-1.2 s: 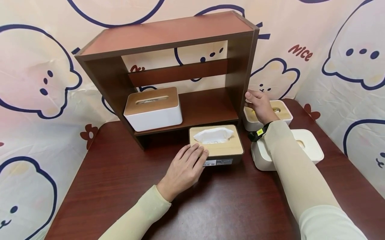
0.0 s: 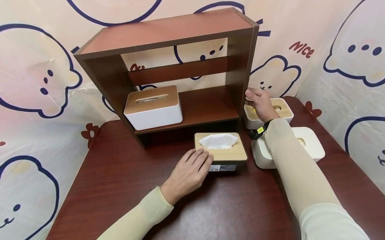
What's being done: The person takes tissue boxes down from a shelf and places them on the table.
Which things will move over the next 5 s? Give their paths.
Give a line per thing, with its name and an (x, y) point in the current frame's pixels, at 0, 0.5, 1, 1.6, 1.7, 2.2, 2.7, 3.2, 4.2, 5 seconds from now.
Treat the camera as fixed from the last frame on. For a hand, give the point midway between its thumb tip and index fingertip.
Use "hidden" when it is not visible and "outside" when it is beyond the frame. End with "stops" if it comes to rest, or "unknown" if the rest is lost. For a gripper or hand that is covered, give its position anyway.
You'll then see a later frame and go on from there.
left hand: (205, 159) (205, 161) (205, 162) (204, 162) (203, 162) (203, 163) (206, 168) (206, 165) (209, 168) (207, 168)

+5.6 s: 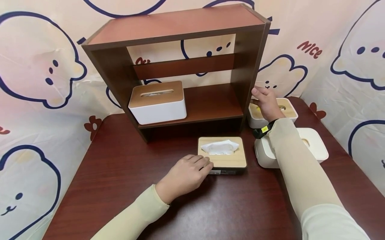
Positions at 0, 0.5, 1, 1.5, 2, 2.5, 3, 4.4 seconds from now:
left hand: (205, 166) (197, 162) (185, 148) (173, 137) (166, 127) (159, 120) (155, 115) (153, 114)

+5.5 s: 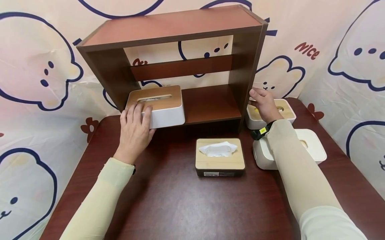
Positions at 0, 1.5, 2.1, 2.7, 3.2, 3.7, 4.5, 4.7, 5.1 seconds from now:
white tissue box with orange wooden lid: (154, 108) (154, 110) (154, 115) (154, 118) (153, 119) (152, 122) (152, 126) (151, 127) (150, 131)
left hand: (149, 117) (147, 121) (146, 125) (147, 129) (145, 131) (144, 135) (144, 140) (144, 142) (142, 144)

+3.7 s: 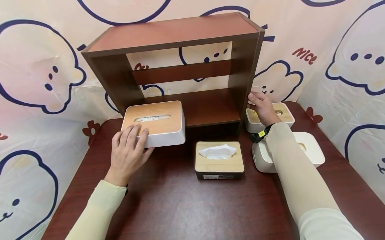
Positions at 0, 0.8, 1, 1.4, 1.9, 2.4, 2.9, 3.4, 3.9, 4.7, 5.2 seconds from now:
white tissue box with orange wooden lid: (153, 125) (153, 129) (152, 129) (151, 133) (149, 136) (149, 139) (149, 143) (149, 146) (149, 150) (150, 155) (150, 157)
left hand: (145, 137) (145, 143) (145, 144) (143, 147) (143, 150) (141, 154) (142, 157) (141, 159) (141, 162) (143, 166) (143, 167)

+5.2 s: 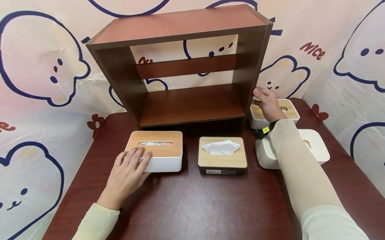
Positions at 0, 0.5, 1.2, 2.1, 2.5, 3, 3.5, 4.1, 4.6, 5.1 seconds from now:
left hand: (146, 161) (144, 162) (143, 164) (146, 166) (147, 166) (146, 168) (145, 168) (149, 168) (143, 163) (135, 161)

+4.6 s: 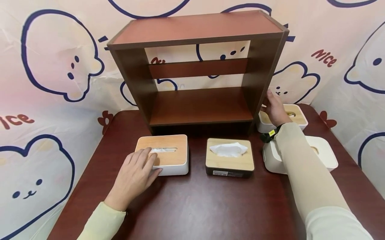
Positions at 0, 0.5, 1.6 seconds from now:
left hand: (154, 161) (147, 158) (141, 138)
right hand: (258, 89) (259, 84) (275, 79)

